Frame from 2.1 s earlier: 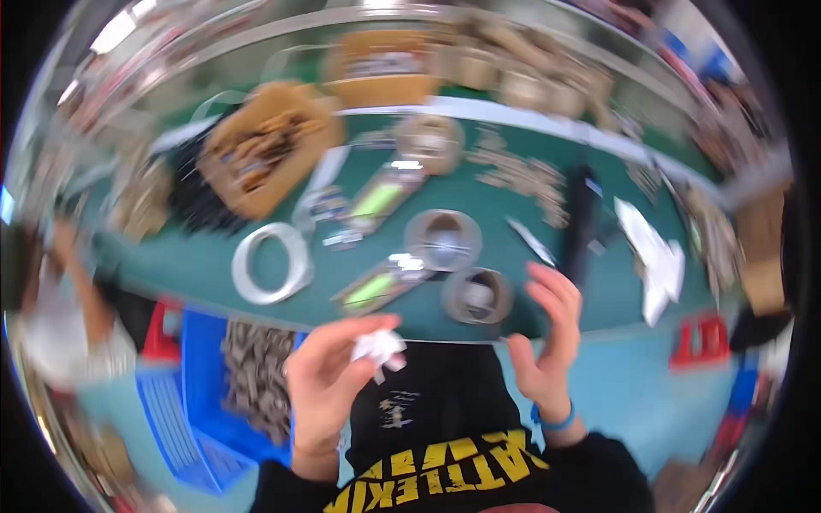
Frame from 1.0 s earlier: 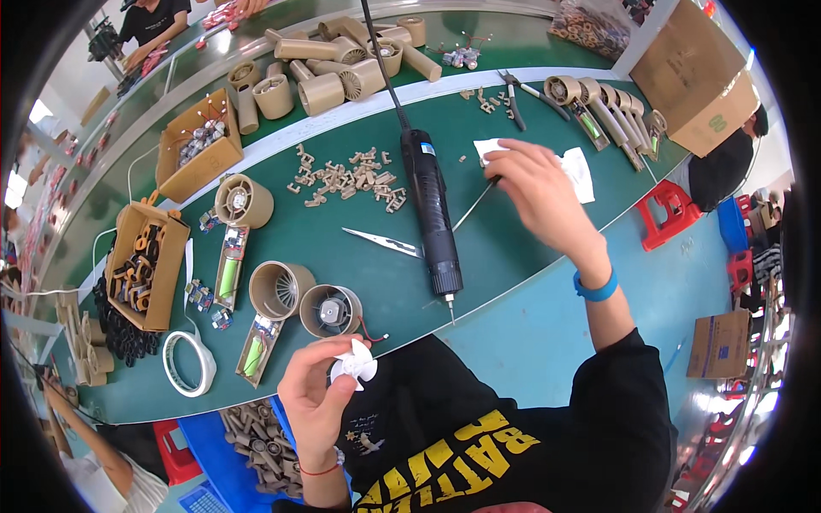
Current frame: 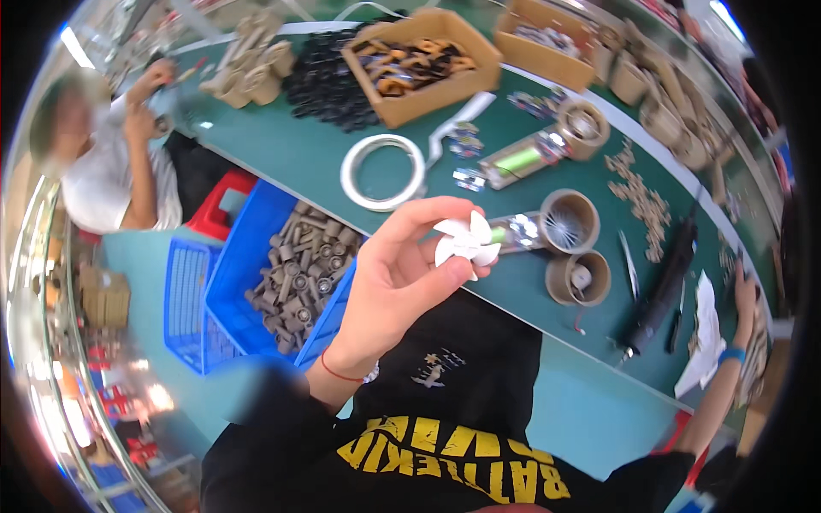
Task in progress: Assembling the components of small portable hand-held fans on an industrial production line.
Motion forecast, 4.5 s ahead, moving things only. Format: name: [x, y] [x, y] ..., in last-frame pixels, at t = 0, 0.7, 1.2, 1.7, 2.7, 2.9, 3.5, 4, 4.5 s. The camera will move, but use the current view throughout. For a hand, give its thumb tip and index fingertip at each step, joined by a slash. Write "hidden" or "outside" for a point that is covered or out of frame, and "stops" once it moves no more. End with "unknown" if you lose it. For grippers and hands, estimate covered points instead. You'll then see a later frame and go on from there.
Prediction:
white plastic fan blade: [467, 244] [358, 208] [315, 190] [403, 238] [433, 272] [433, 272] [441, 271] [450, 277] [466, 284]
grey-handled cutting pliers: [730, 262] [742, 262] [732, 274] [666, 330] [490, 292] [491, 293] [497, 293] [502, 299] [510, 303]
left hand: [471, 271]/[472, 209] [357, 219]/[354, 178] [305, 191]/[317, 169] [407, 258]/[410, 187] [446, 316]/[426, 233] [447, 321]/[424, 240] [460, 326]/[431, 252] [464, 325]/[443, 266] [478, 327]/[458, 273]

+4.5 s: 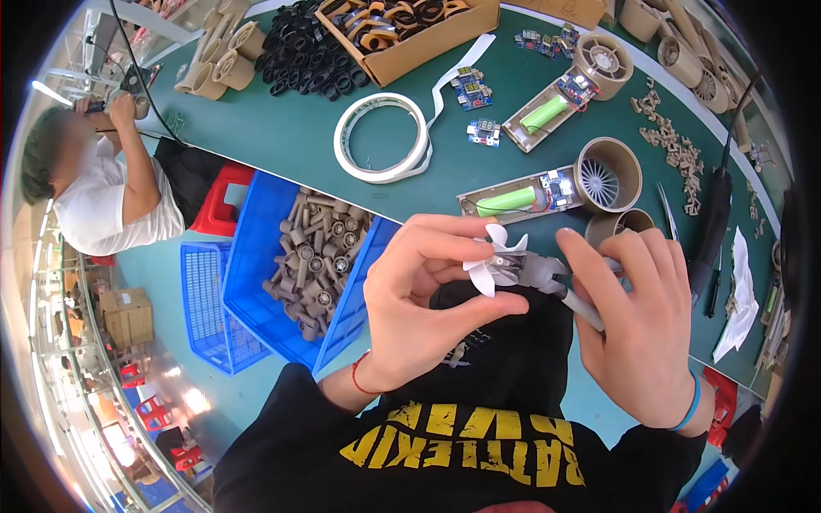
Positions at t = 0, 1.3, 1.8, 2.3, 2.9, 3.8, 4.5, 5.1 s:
white plastic fan blade: [495, 260] [493, 271] [494, 272] [493, 271] [491, 269] [492, 278] [500, 296] [494, 299]
grey-handled cutting pliers: [546, 274] [546, 287] [547, 288] [548, 288] [546, 285] [551, 291] [561, 309] [554, 311]
left hand: [513, 309]/[485, 249] [512, 318]/[484, 265] [512, 321]/[484, 266] unknown
right hand: [599, 296]/[576, 244] [598, 307]/[576, 254] [601, 309]/[579, 255] [602, 307]/[578, 254] [598, 297]/[574, 243] [608, 307]/[578, 254] [624, 319]/[590, 267] [616, 323]/[584, 273]

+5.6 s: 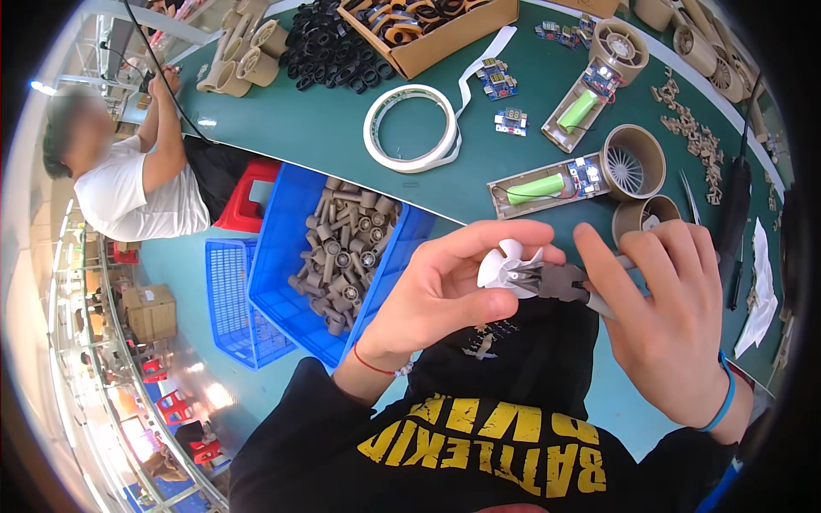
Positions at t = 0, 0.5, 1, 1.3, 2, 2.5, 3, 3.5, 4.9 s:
white plastic fan blade: [511, 269] [515, 268] [533, 264] [532, 269] [577, 290] [138, 125] [236, 183] [547, 237] [587, 275]
grey-handled cutting pliers: [567, 283] [568, 280] [588, 273] [588, 272] [622, 296] [664, 306] [683, 287] [616, 279] [618, 284]
left hand: [514, 316]/[541, 230] [529, 311]/[545, 226] [543, 317]/[560, 226] [545, 322]/[563, 235] [570, 331]/[595, 254] [114, 163]/[149, 84] [188, 225]/[239, 106] [558, 312]/[547, 189] [588, 318]/[607, 244]
right hand: [617, 287]/[596, 243] [617, 288]/[595, 240] [614, 286]/[601, 241] [613, 291]/[605, 252] [640, 315]/[633, 275] [634, 327]/[639, 296] [657, 304]/[657, 276] [606, 307]/[610, 251] [620, 302]/[617, 245]

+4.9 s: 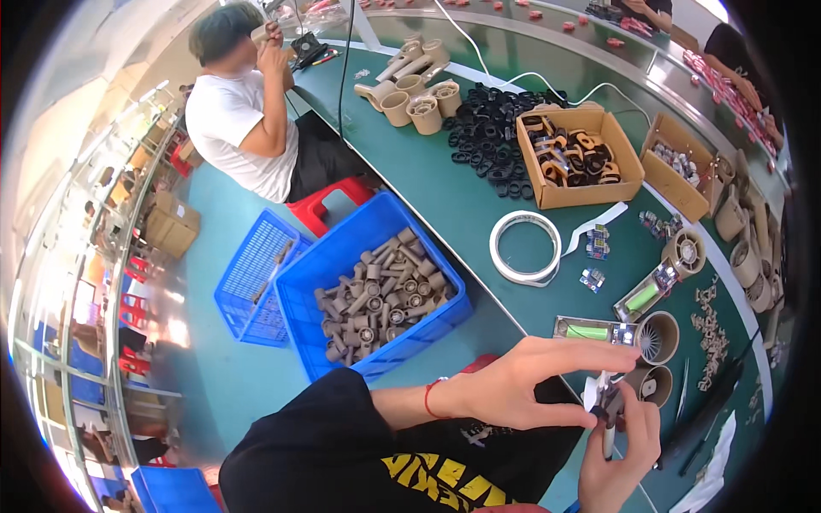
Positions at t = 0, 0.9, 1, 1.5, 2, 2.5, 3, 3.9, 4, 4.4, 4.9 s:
grey-handled cutting pliers: [611, 410] [624, 406] [625, 406] [621, 405] [617, 404] [619, 404] [621, 412] [622, 421] stops
left hand: [586, 421]/[621, 374] [576, 427]/[603, 377] [575, 427]/[602, 377] [571, 427]/[592, 377] [569, 427]/[591, 373] [568, 429]/[593, 373] [575, 445]/[605, 370] [599, 406]/[612, 361] [599, 409]/[613, 364] [582, 420]/[620, 375] [604, 415]/[612, 379]
right hand: [606, 426]/[623, 382] [597, 435]/[624, 388] [597, 434]/[624, 388] [595, 436]/[620, 390] [603, 438]/[624, 387] [606, 437]/[625, 388] [607, 443]/[631, 396] [626, 449]/[636, 401] stops

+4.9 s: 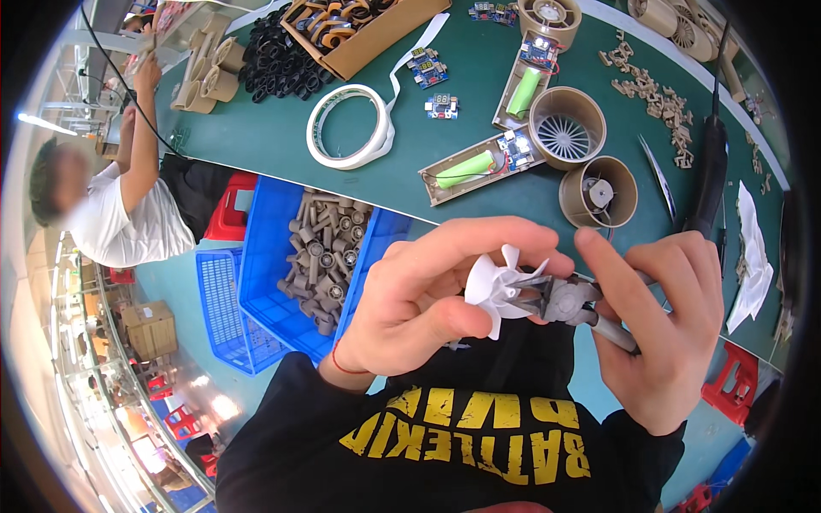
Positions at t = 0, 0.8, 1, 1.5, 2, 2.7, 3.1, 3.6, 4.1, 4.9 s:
white plastic fan blade: [504, 289] [496, 289] [490, 287] [455, 262] [532, 303] [589, 268] [592, 319] [568, 271] [597, 280] [623, 202]
grey-handled cutting pliers: [572, 303] [565, 304] [559, 301] [711, 255] [767, 258] [783, 276] [783, 276] [783, 276] hidden hidden
left hand: [478, 332]/[533, 228] [469, 321]/[526, 235] [461, 318]/[521, 238] [442, 302]/[465, 211] [527, 379]/[562, 259] [566, 288]/[611, 185] [600, 348]/[644, 239] [591, 319]/[599, 173] [615, 349]/[618, 179] [595, 249]/[590, 169]
right hand: [628, 309]/[597, 246] [617, 309]/[592, 256] [612, 308]/[586, 256] [686, 282]/[721, 232] [766, 261]/[775, 254] [596, 303]/[605, 263] [605, 352]/[606, 296] [566, 324]/[585, 261] [598, 338]/[590, 251] [640, 235]/[624, 183]

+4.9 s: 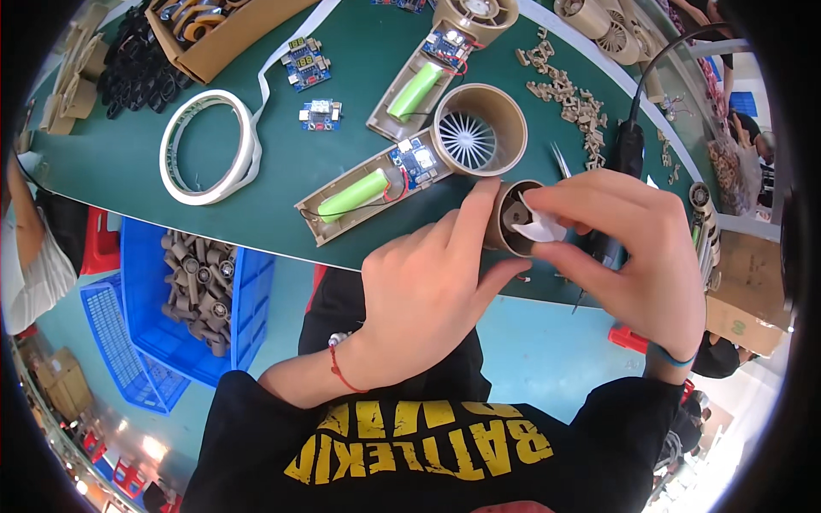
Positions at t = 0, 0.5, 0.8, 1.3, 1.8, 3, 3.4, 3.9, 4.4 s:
white plastic fan blade: [540, 223] [524, 232] [519, 238] [522, 233] [519, 227] [532, 232] [515, 220] [516, 223] [522, 217]
right hand: [557, 254]/[544, 205] [551, 254]/[535, 211] [551, 261]/[533, 220] [563, 253]/[547, 215] [570, 251]/[555, 216] [557, 244]/[548, 224] [555, 231]/[548, 208] [551, 237]/[541, 213] [547, 234]/[540, 208]

